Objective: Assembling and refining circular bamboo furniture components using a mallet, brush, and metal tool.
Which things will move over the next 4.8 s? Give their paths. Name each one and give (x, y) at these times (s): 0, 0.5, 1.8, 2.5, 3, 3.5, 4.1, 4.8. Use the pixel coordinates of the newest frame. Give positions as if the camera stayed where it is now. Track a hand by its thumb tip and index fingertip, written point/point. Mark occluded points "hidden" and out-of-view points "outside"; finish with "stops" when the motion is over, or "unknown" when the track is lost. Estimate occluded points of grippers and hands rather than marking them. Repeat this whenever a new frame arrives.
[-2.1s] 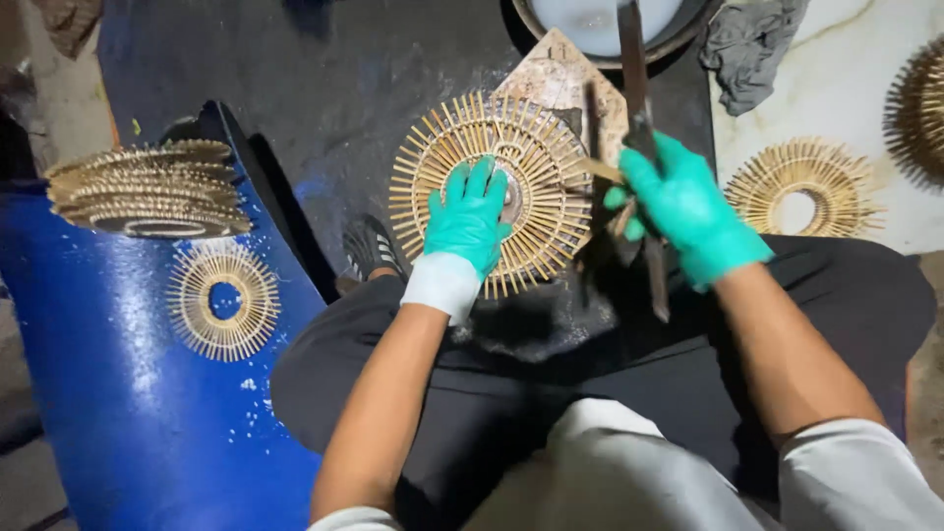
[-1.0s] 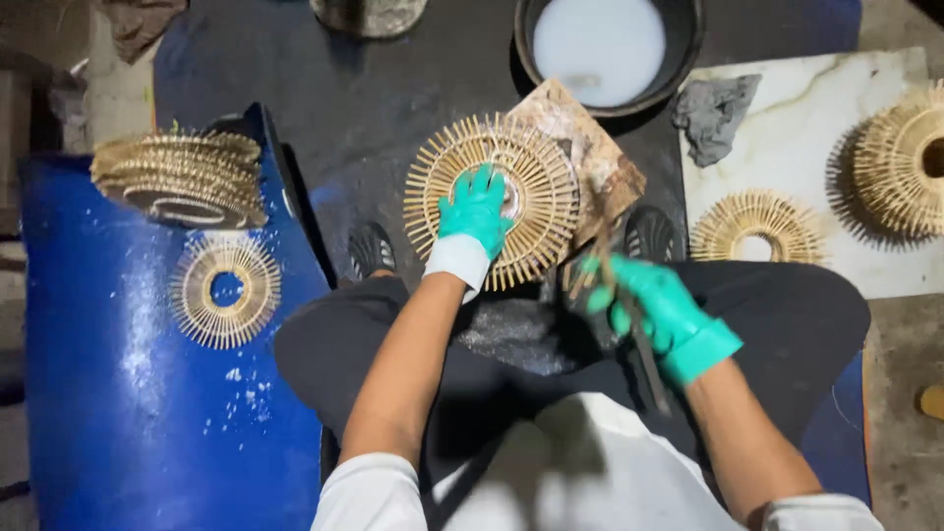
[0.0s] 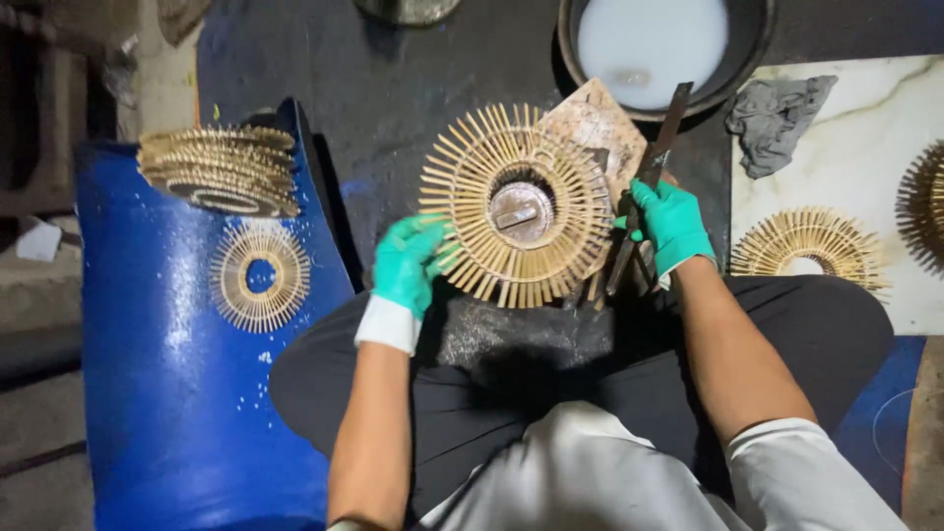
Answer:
spoked bamboo ring: (516, 205) (631, 250) (507, 219) (490, 208) stops
long dark metal blade: (647, 184) (728, 220) (776, 248) (651, 319) (617, 334) stops
thin bamboo stick: (620, 252) (623, 229) (623, 229) (623, 229) (608, 248) stops
round mold disc with raised hub: (521, 212) (521, 212) (521, 212) (521, 212) (495, 211) (493, 214) (494, 208) (499, 209)
left hand: (437, 232)/(432, 222) (546, 319)/(552, 297) (532, 254)/(519, 183) (511, 246)/(497, 173) (501, 247)/(505, 174) (507, 239)/(490, 171) stops
right hand: (633, 186)/(629, 184) (736, 189)/(712, 184) (780, 245)/(735, 216) (646, 288)/(645, 260) (609, 306)/(604, 283) (610, 307)/(614, 282) (603, 304)/(602, 281) (612, 299)/(610, 278)

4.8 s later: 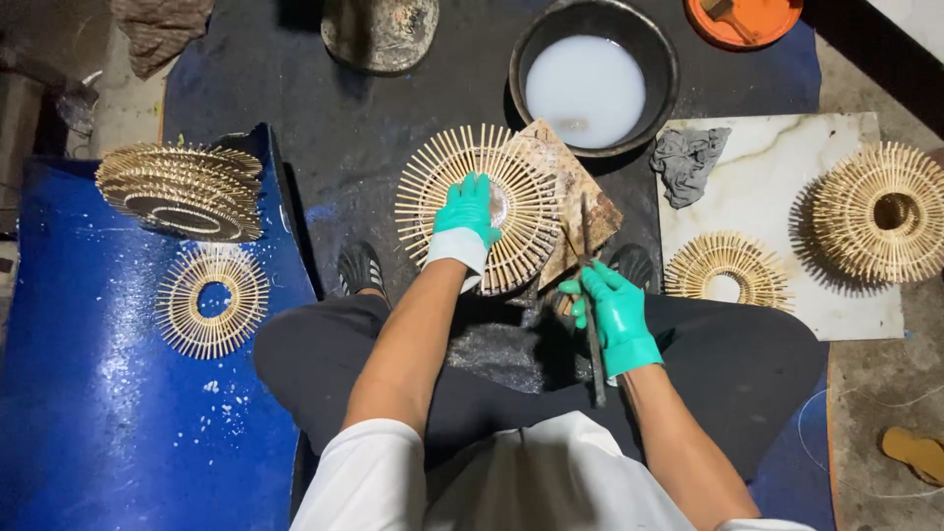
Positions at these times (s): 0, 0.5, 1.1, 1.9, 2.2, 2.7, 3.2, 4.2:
left hand: (493, 236)/(483, 175) (496, 231)/(490, 179) (503, 226)/(480, 177) (502, 221)/(487, 178) (502, 224)/(490, 178) (497, 222)/(495, 184) (504, 217)/(503, 188) (498, 226)/(496, 188)

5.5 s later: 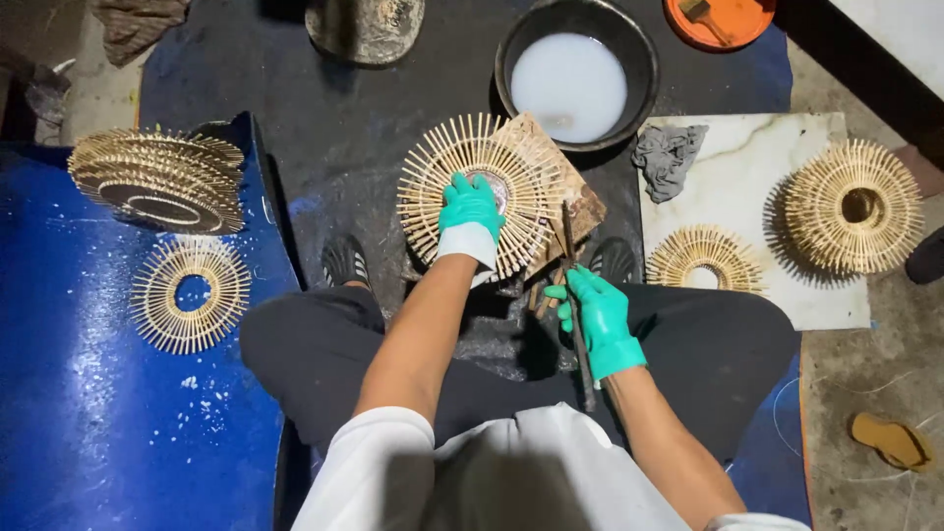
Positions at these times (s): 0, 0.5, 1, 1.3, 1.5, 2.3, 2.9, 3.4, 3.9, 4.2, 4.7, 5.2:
long dark metal blade: (578, 305) (582, 306) (587, 302) (590, 300) (589, 299) (595, 299) (599, 297) (599, 302) (595, 299) (593, 305) (594, 299) (590, 297)
left hand: (503, 225)/(475, 176) (500, 226)/(477, 179) (497, 226)/(486, 184) (501, 227)/(489, 184) (499, 228)/(491, 184) (495, 228)/(498, 193) (499, 227)/(497, 188) (491, 226)/(478, 182) (495, 230)/(480, 184) (488, 225)/(479, 188) (485, 230)/(482, 189) (480, 226)/(490, 194)
right hand: (572, 275)/(569, 267) (579, 272)/(579, 261) (581, 270)/(582, 259) (580, 270)/(579, 260) (581, 269)/(579, 259) (586, 266)/(585, 253) (592, 267)/(592, 254) (590, 270)/(585, 259) (583, 270)/(579, 261) stops

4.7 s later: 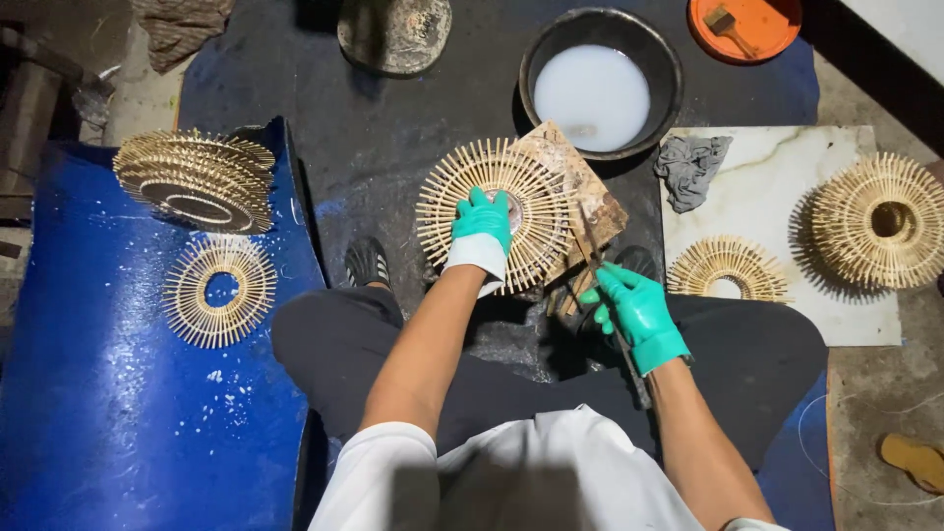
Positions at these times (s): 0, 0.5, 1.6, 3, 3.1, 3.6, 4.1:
long dark metal blade: (612, 305) (609, 303) (608, 298) (598, 299) (602, 305) (602, 290) (604, 284)
thin bamboo stick: (587, 263) (586, 259) (587, 245) (586, 238) (587, 238) (590, 235) (587, 252)
left hand: (503, 235)/(500, 194) (498, 231)/(508, 199) (511, 236)/(498, 188) (508, 232)/(486, 183) stops

